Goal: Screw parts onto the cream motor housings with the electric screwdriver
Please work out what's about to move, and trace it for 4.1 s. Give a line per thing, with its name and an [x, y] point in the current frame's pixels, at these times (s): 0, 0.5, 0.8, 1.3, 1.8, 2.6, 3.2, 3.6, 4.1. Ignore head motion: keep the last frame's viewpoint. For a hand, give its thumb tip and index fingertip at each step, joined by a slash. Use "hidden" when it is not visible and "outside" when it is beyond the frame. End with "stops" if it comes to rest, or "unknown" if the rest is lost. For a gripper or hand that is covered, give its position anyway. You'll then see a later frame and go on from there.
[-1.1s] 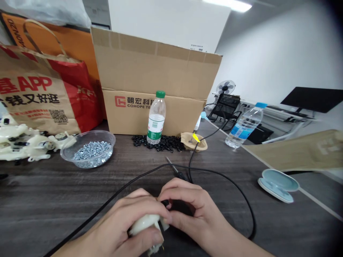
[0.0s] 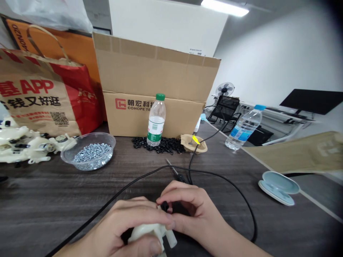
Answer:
cream motor housing: [150, 236] [149, 234] [148, 228] [147, 228] [147, 227] [147, 228] [147, 228] [148, 233] [147, 231]
small black plastic part: [165, 206] [164, 206] [164, 208] [164, 210] [162, 215] [164, 212] [165, 211] [163, 206] [162, 205]
left hand: [163, 246]/[178, 224] [162, 242]/[175, 225] [165, 245]/[168, 192] [160, 243]/[167, 198] [155, 234]/[162, 191] [165, 246]/[167, 189] [159, 243]/[166, 196] [163, 241]/[169, 228] [163, 238]/[168, 224]
right hand: [159, 224]/[154, 206] [160, 225]/[155, 205] [162, 224]/[154, 210] [161, 225]/[155, 209] [162, 220]/[155, 213] [160, 227]/[152, 216] [161, 220]/[152, 217] [160, 223]/[154, 203] [158, 223]/[154, 205]

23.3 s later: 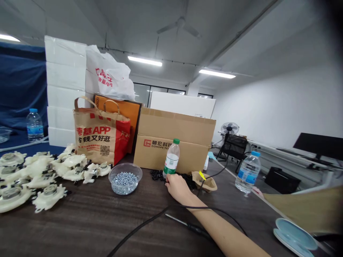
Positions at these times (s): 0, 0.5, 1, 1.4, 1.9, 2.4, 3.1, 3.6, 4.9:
cream motor housing: hidden hidden hidden [177, 214] [174, 222] [173, 227] [181, 226] [170, 217] [167, 232]
small black plastic part: hidden hidden [186, 225] [186, 232] [186, 242] hidden hidden [184, 225] [189, 226]
right hand: [166, 185]/[169, 182] [179, 200]/[176, 200] [187, 231]/[180, 224] [186, 229]/[186, 225] [183, 251]/[183, 242] [182, 237]/[174, 209] [187, 235]/[178, 215] [187, 230]/[182, 224] [186, 233]/[185, 222]

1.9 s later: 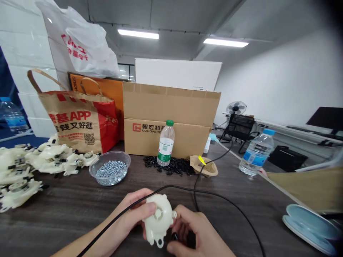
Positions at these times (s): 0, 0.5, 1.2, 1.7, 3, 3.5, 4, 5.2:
cream motor housing: [159, 218] [159, 220] [165, 226] [152, 213] [148, 231] [149, 226] [148, 233] [149, 241]
small black plastic part: [175, 237] hidden hidden [173, 218] [177, 224] [179, 218] [172, 229] [166, 232]
left hand: [157, 202]/[159, 195] [156, 201]/[151, 194] [160, 245]/[169, 214] [154, 239]/[157, 195] [158, 247]/[157, 221] [159, 225]/[160, 213] [158, 229]/[155, 220] [156, 228]/[158, 234]
right hand: [171, 247]/[172, 237] [170, 231]/[163, 200] [176, 229]/[165, 208] [176, 224]/[170, 217] [172, 232]/[171, 219] [175, 223]/[174, 218] [169, 233]/[169, 226] [166, 234]/[167, 232]

